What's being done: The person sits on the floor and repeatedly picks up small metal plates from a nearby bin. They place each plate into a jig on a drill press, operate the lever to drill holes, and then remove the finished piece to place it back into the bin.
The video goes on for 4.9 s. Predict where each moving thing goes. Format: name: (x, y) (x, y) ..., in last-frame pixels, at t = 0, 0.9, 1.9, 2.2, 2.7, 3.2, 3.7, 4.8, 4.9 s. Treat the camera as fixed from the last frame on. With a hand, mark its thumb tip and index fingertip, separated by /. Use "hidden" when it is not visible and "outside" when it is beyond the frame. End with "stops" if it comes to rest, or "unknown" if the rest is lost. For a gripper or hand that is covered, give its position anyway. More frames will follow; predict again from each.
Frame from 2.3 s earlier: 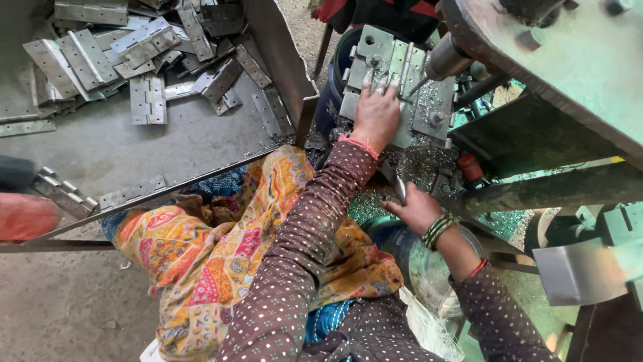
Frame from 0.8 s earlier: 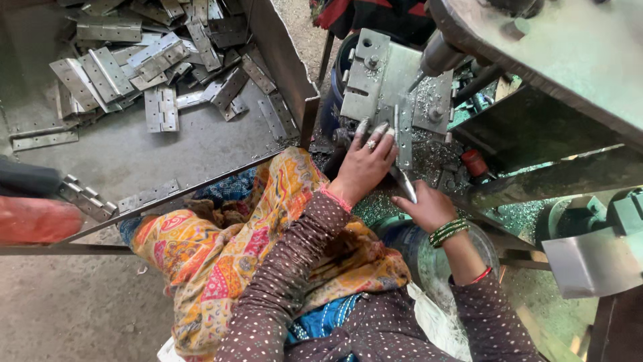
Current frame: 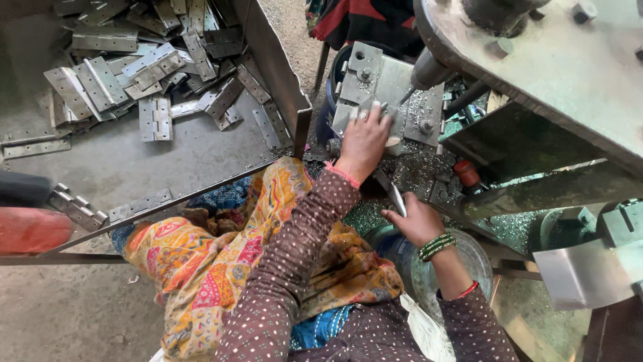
steel drill press lever: (392, 194) (382, 204) (380, 204) (383, 204) (381, 204) (384, 206) (391, 197) stops
steel hinge plate: (380, 119) (392, 115) (391, 103) (390, 107) (394, 91) (403, 79) (394, 77) stops
steel hinge plate: (225, 98) (225, 98) (225, 98) (225, 98) (225, 98) (225, 98) (225, 98) (234, 147) (235, 136)
left hand: (392, 134)/(386, 105) (393, 148)/(386, 129) (384, 131)/(382, 118) (382, 139)/(380, 125) (391, 134)/(386, 123) (391, 116)/(390, 106) (289, 134)/(282, 122) (225, 151)/(221, 139) (227, 145)/(227, 131)
right hand: (383, 210)/(406, 204) (374, 230)/(392, 220) (376, 227)/(394, 215) (376, 229)/(397, 222) (372, 230)/(391, 221) (377, 229)/(394, 223) (385, 223)/(410, 217) (382, 219)/(402, 211) (381, 219)/(402, 211)

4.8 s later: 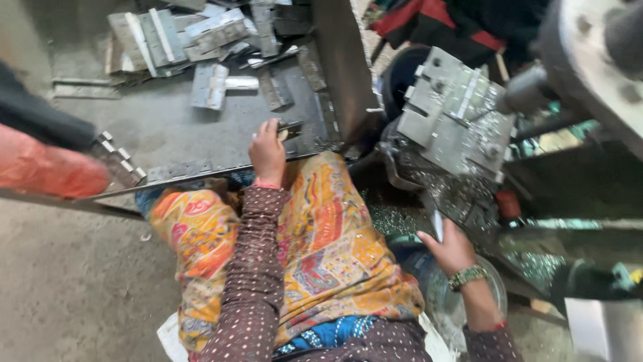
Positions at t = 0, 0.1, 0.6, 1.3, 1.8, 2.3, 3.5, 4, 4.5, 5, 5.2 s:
steel drill press lever: (433, 214) (431, 211) (434, 212) (434, 211) (430, 215) (416, 214) (414, 215) (414, 217) (417, 216) (436, 214) (439, 213)
steel hinge plate: (287, 130) (295, 120) (462, 140) (457, 137) (454, 139) (459, 132) (458, 118) (465, 111) (470, 91) (456, 139) (456, 171)
left hand: (277, 132)/(276, 119) (285, 128)/(289, 113) (457, 180)/(464, 166) (447, 169)/(448, 146) (446, 169)/(442, 148) (446, 164)/(443, 145) (441, 150)/(440, 139) (445, 145)/(445, 133) (451, 127)/(447, 122) (441, 182)/(441, 165) (446, 191)/(454, 175)
right hand: (420, 233)/(441, 229) (418, 233)/(440, 229) (418, 228)/(440, 228) (417, 231)/(443, 228) (417, 229)/(436, 227) (402, 237)/(418, 245) (401, 236)/(422, 234) (400, 239)/(420, 235) (407, 234)/(423, 231) (420, 228)/(442, 226) (424, 230)/(443, 228)

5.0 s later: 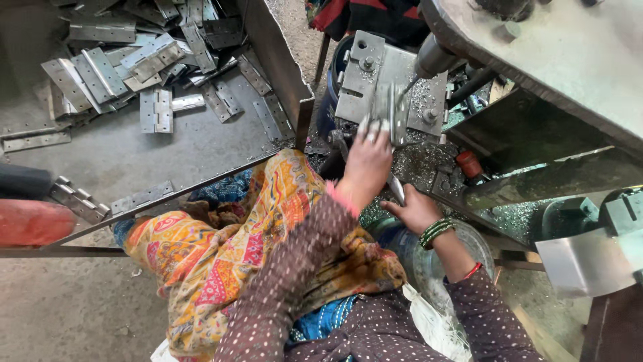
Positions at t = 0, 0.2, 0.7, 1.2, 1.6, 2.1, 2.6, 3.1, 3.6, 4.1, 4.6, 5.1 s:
steel drill press lever: (395, 187) (397, 186) (393, 184) (393, 186) (393, 185) (384, 195) (394, 181) (393, 186) (386, 194) (384, 199) (384, 197) (391, 189)
steel hinge plate: (392, 112) (394, 140) (348, 108) (370, 115) (392, 105) (391, 104) (391, 106) (392, 111) (395, 94) (401, 84) (399, 68) (401, 66)
left hand: (387, 155)/(384, 139) (388, 161)/(391, 144) (388, 125)/(385, 114) (381, 145)/(377, 115) (388, 129)/(385, 110) (387, 123)/(389, 105) (385, 131)/(384, 113) (393, 136)/(383, 121) (386, 127)/(386, 111) (393, 121)/(389, 108) (387, 106)/(386, 98) (287, 125)/(275, 114)
right hand: (382, 203)/(404, 198) (385, 205)/(405, 200) (382, 206)/(404, 199) (379, 208)/(404, 199) (380, 208)/(403, 197) (377, 216)/(396, 210) (384, 205)/(408, 198) (384, 208)/(406, 199) (376, 218)/(396, 210) (375, 223)/(394, 214) (375, 220)/(396, 205) (386, 214)/(408, 212)

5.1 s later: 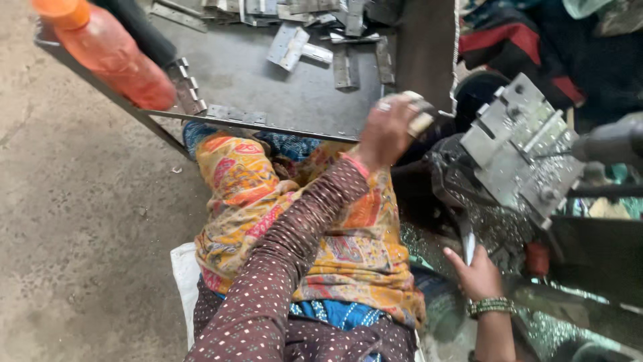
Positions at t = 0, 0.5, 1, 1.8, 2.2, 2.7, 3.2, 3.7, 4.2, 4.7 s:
steel drill press lever: (465, 233) (464, 225) (467, 228) (478, 232) (481, 232) (482, 234) (462, 237) (478, 233) stops
steel hinge plate: (288, 47) (288, 37) (296, 70) (517, 176) (520, 164) stops
left hand: (423, 122)/(420, 106) (290, 55)/(283, 38) (286, 80)/(282, 67) (498, 202)/(498, 175) (502, 190)/(509, 172) (501, 198)/(505, 177) (505, 196)/(510, 173) (507, 194)/(510, 174) (497, 193)/(501, 176) (502, 190)/(505, 175)
right hand: (447, 253)/(467, 262) (450, 250)/(465, 257) (449, 249)/(468, 257) (452, 245)/(478, 251) (455, 243)/(484, 249) (453, 244)/(482, 249) (439, 249)/(461, 257) (452, 245)/(479, 250) stops

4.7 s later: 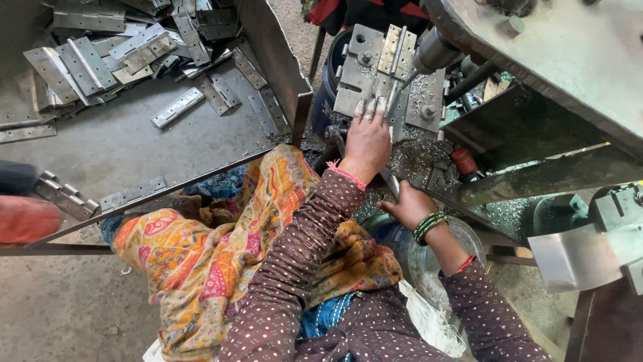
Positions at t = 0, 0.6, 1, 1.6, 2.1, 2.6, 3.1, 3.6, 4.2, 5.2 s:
steel drill press lever: (391, 182) (382, 194) (380, 191) (380, 186) (393, 175) (391, 178) (382, 189) (398, 186) (398, 186) (389, 178)
steel hinge plate: (391, 105) (393, 104) (393, 98) (391, 84) (399, 78) (396, 74) (394, 65) (393, 128) (370, 101) (389, 103)
left hand: (385, 135)/(381, 121) (386, 136)/(383, 127) (385, 130)/(383, 122) (383, 115)/(382, 105) (390, 113)/(388, 103) (385, 112)/(384, 101) (383, 103)/(381, 94) (391, 152)/(391, 142) (373, 118)/(364, 100) (384, 123)/(382, 108)
right hand: (378, 205)/(404, 193) (370, 215)/(392, 202) (373, 210)/(394, 204) (375, 207)/(393, 199) (382, 201)/(404, 191) (380, 201)/(401, 195) (375, 208)/(395, 203) (414, 168)/(439, 156) (409, 173)/(424, 165) (381, 203)/(404, 181)

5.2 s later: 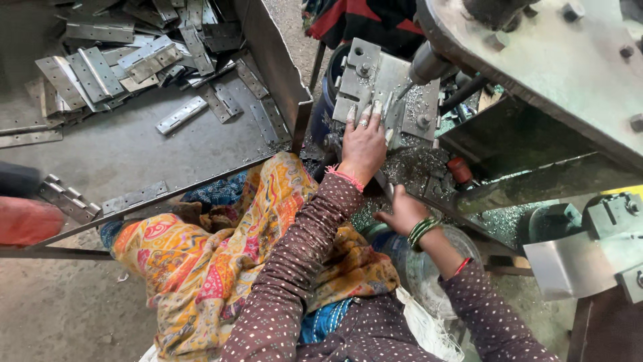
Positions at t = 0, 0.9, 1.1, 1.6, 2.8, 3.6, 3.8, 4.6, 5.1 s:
steel drill press lever: (386, 188) (379, 199) (377, 198) (376, 205) (382, 194) (384, 189) (385, 189) (387, 185) (388, 185)
steel hinge plate: (386, 116) (387, 101) (385, 99) (389, 95) (393, 75) stops
shiny steel hinge plate: (182, 116) (182, 116) (182, 116) (182, 116) (157, 131) (161, 130) (171, 135) (372, 110) (388, 113)
left hand: (380, 135)/(379, 120) (385, 126)/(382, 115) (381, 135)/(376, 123) (384, 130)/(383, 117) (182, 127)/(173, 107) (170, 132)/(169, 131) (185, 137)/(177, 136) (373, 133)/(355, 109) (382, 154)/(377, 133)
right hand: (378, 213)/(401, 191) (374, 219)/(395, 208) (368, 222)/(388, 214) (367, 224)/(387, 217) (378, 218)/(401, 211) (382, 214)/(401, 208) (378, 209)/(398, 199) (376, 208)/(400, 199) (374, 204)/(401, 194)

